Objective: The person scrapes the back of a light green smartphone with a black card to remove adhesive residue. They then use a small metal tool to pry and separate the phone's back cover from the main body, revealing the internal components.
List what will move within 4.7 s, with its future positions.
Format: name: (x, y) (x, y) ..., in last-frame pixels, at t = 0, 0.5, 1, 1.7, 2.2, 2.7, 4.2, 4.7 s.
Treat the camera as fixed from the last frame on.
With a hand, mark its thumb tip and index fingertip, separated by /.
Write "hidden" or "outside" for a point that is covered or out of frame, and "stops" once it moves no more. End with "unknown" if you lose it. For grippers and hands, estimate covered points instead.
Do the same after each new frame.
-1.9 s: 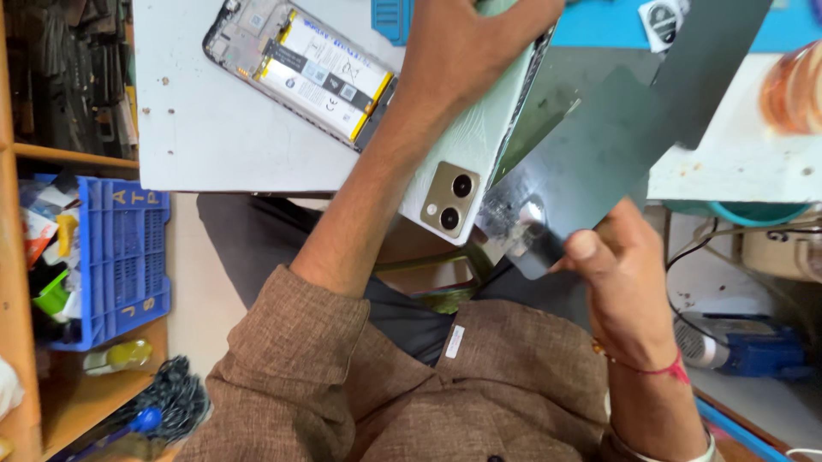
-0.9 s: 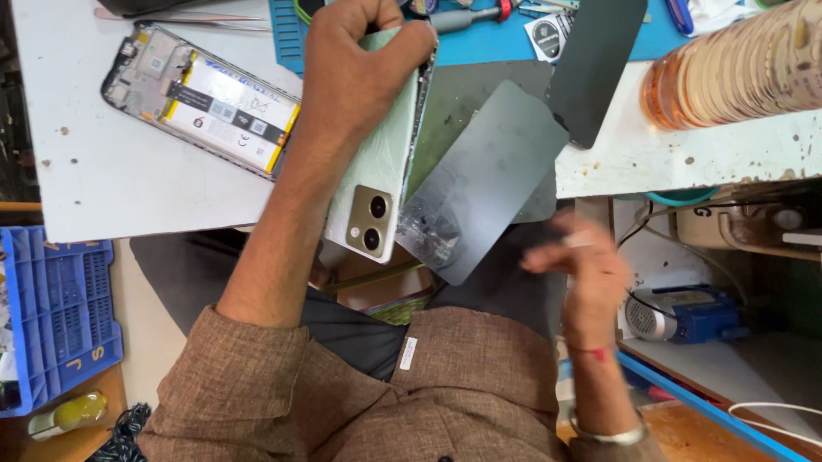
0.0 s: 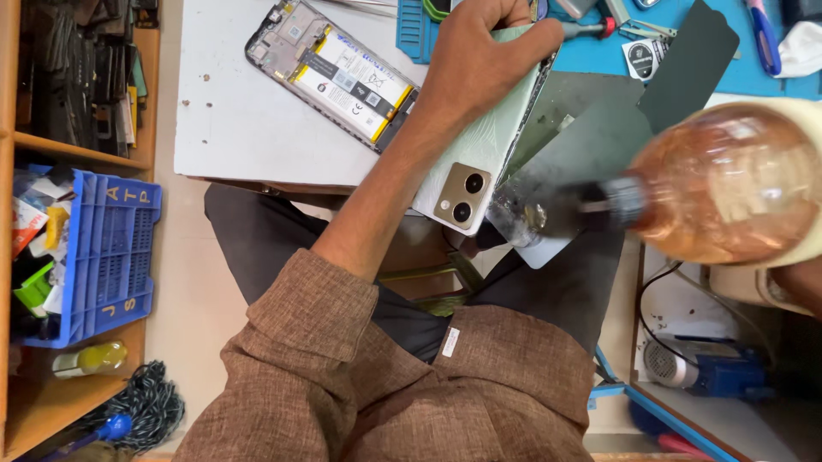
light green smartphone: (488, 132) (495, 130) (503, 121) (496, 133) (489, 131) (485, 138) (498, 128) (496, 129)
thin black plastic card: (574, 167) (574, 167) (574, 167) (574, 167) (574, 167) (577, 172) (651, 122) (650, 154)
plastic bottle of amber liquid: (745, 186) (708, 163) (666, 137) (722, 164) (726, 173) stops
left hand: (550, 32)/(505, 54) (553, 21)/(510, 48) (555, 16)/(512, 56) (555, 22)/(506, 53) (549, 19)/(504, 45) (542, 27)/(494, 50) (547, 17)/(516, 39) (545, 18)/(514, 43)

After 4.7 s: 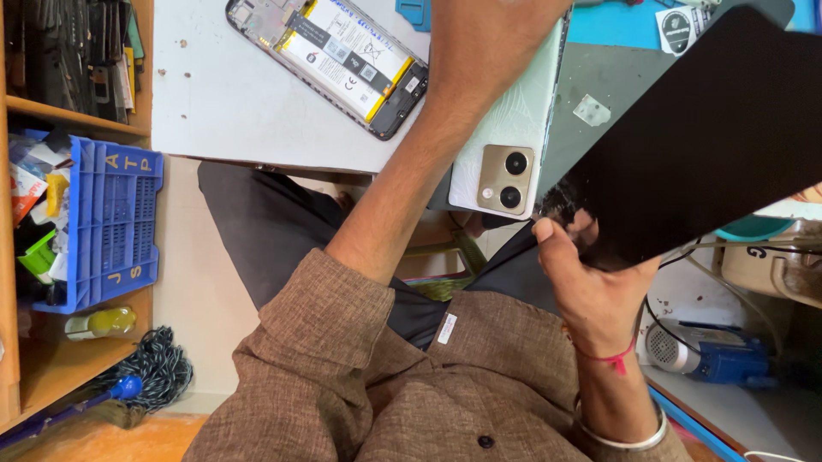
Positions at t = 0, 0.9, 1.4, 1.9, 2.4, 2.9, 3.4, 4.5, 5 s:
light green smartphone: (514, 107) (517, 101) (517, 102) (517, 104) (516, 105) (517, 102) (518, 98) (517, 86) (511, 118)
thin black plastic card: (694, 141) (680, 120) (678, 153) (689, 147) (671, 101) (679, 134) (694, 192) (719, 161) (718, 59)
right hand: (546, 220)/(567, 216) (545, 212)/(561, 213) (539, 218)/(559, 216) (544, 212)/(557, 215) (549, 179)/(558, 191) (553, 211)/(564, 205) (551, 202)/(554, 211) (558, 181)/(562, 193) (607, 153)/(612, 168)

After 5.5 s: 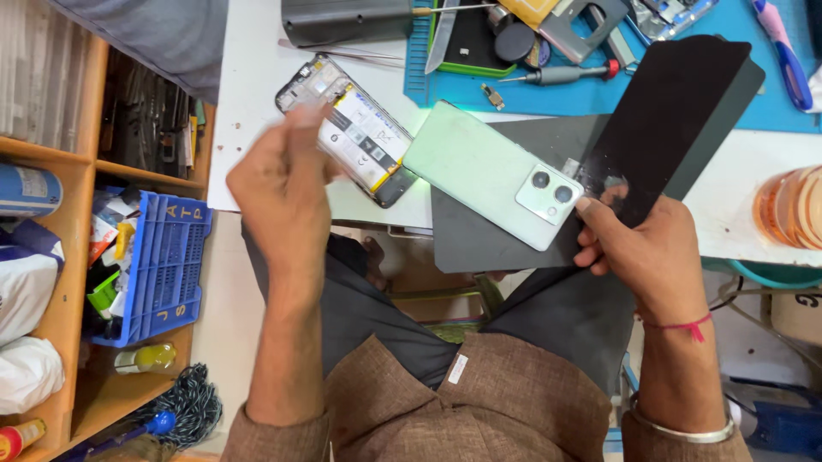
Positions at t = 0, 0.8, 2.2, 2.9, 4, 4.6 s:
thin black plastic card: (661, 128) (675, 134) (688, 140) (693, 178) (670, 151) (679, 135)
left hand: (312, 133)/(333, 147) (523, 250)/(563, 156) (524, 221)/(590, 168) (514, 237)/(592, 176) (518, 234)/(578, 164) (527, 242)/(575, 170)
right hand: (584, 201)/(589, 216) (586, 204)/(593, 225) (587, 210)/(594, 232) (583, 224)/(590, 242) (577, 216)/(584, 232) (579, 201)/(583, 225)

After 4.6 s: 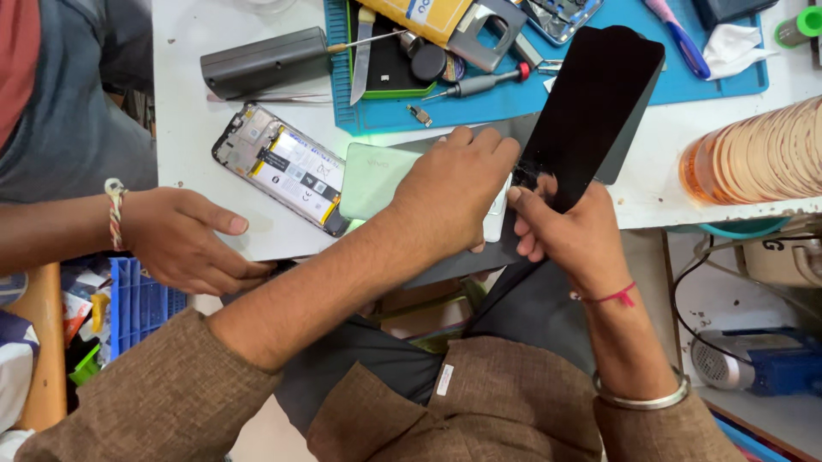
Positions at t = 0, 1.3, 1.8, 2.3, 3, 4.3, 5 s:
thin black plastic card: (588, 115) (571, 133) (575, 87) (575, 110) (569, 123) (570, 129) (604, 99)
right hand: (513, 194)/(522, 216) (507, 207)/(516, 225) (515, 180)/(524, 200) (507, 190)/(521, 211) (507, 202)/(523, 219) (511, 211)/(521, 224) (533, 177)/(531, 191)

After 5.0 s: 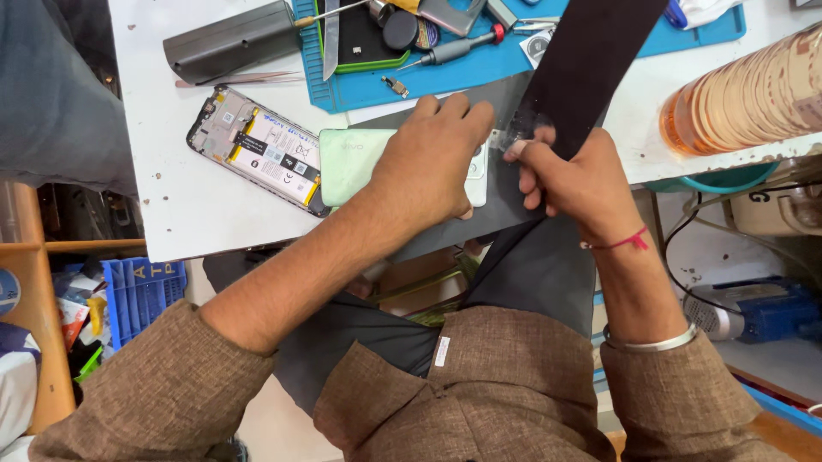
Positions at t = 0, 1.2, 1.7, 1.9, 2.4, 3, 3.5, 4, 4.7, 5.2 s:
thin black plastic card: (584, 58) (550, 84) (547, 84) (542, 100) (525, 114) stops
plastic bottle of amber liquid: (758, 96) (758, 96) (758, 96) (758, 96) (758, 96) (734, 91) (678, 127) (672, 121) (761, 83) (746, 102)
right hand: (519, 147)/(518, 162) (504, 173)/(510, 188) (501, 160)/(522, 177) (547, 172)/(585, 137) (815, 169)/(808, 139) (665, 151)/(755, 60) (737, 168)/(728, 83) (722, 153)/(722, 83) (683, 139)/(736, 64) (720, 167)/(811, 152)

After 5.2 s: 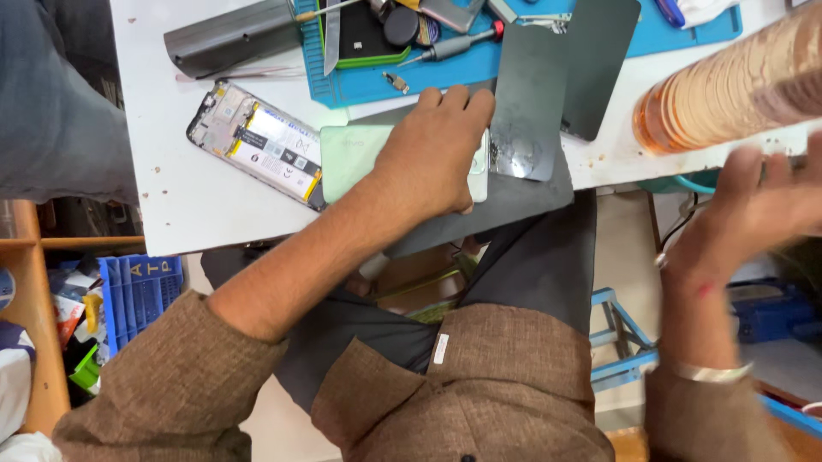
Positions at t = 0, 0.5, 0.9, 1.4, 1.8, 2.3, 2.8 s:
light green smartphone: (403, 163) (398, 167) (413, 161) (421, 146) (417, 147) (412, 142) (410, 139)
thin black plastic card: (529, 101) (527, 97) (542, 69) (566, 48) (579, 43) (579, 49) (581, 55)
left hand: (463, 209)/(483, 114) (452, 191)/(478, 112) (474, 199)/(493, 86) (484, 180)/(476, 68) (487, 178)/(470, 92) (491, 184)/(469, 93) (489, 187)/(465, 88)
right hand: (719, 148)/(808, 131) (533, 140)/(573, 91) (529, 136)/(536, 113) (521, 137)/(532, 132) (512, 149)/(525, 150) (509, 144)/(521, 151) (509, 145)/(521, 155)

